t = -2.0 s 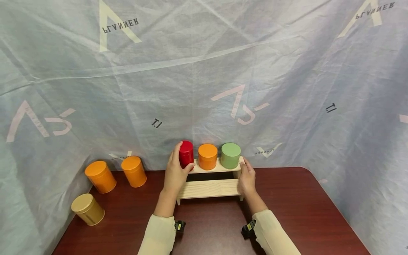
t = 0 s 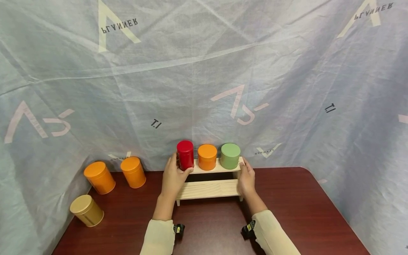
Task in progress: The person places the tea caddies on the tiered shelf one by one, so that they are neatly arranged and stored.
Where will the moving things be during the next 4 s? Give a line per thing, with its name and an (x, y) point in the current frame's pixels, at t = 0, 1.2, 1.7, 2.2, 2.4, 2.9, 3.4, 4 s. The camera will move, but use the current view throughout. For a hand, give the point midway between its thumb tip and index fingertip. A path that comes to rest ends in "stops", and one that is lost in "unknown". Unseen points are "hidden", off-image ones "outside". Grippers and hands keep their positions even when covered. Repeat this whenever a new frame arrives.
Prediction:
left hand: (187, 159) (187, 160) (186, 160) (185, 160) (186, 161) (179, 162) (157, 158) (134, 164)

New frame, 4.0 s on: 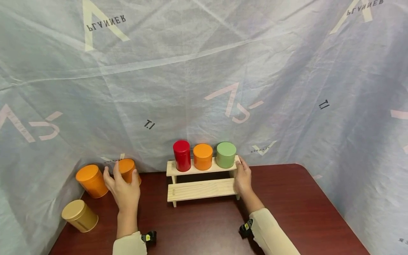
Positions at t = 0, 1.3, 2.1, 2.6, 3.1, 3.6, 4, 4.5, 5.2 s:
tall orange tea caddy: (129, 172) (130, 176) (137, 174) (145, 175) (153, 176) (163, 177) (172, 178) (187, 180) (206, 183)
left hand: (128, 166) (133, 173) (135, 163) (143, 163) (154, 166) (166, 168) (176, 169) (193, 172) (212, 178)

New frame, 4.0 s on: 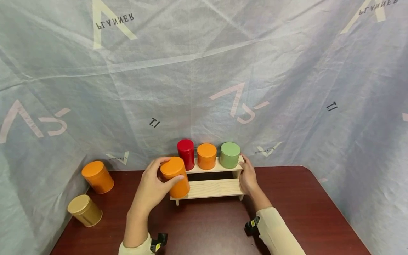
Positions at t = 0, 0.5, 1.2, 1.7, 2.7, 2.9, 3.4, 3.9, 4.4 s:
tall orange tea caddy: (175, 177) (190, 180) (209, 182) (220, 182) (231, 179) (231, 179) (233, 176) stops
left hand: (180, 168) (196, 172) (216, 178) (227, 178) (235, 177) (235, 177) (237, 175) stops

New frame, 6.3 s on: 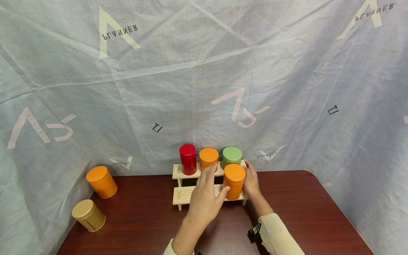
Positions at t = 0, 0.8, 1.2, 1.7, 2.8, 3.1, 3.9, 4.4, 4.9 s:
gold tea caddy: (89, 215) (89, 215) (89, 215) (89, 215) (89, 215) (89, 215) (89, 215) (88, 211) (98, 207)
left hand: (225, 175) (199, 171) (185, 169) (162, 167) (113, 175) (100, 180) (94, 200) (86, 207) (98, 197)

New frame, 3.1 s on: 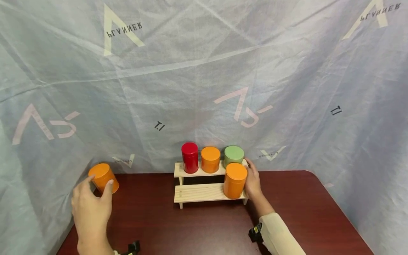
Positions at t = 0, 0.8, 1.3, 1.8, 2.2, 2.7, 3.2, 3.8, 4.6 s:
gold tea caddy: (91, 210) (91, 210) (92, 208) (102, 204) (110, 197) (122, 188) (129, 187) (134, 186) (139, 184)
left hand: (102, 178) (96, 197) (88, 203) (100, 194) (106, 184) (110, 176) (119, 172) (129, 171) (138, 171)

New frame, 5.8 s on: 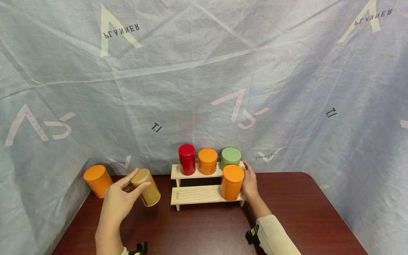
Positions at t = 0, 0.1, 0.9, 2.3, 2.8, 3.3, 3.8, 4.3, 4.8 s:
gold tea caddy: (146, 187) (147, 188) (160, 187) (182, 187) (191, 189) (199, 190) (206, 188) (211, 187) (211, 185)
left hand: (146, 174) (147, 175) (164, 175) (187, 179) (196, 182) (205, 184) (210, 183) (214, 182) (214, 179)

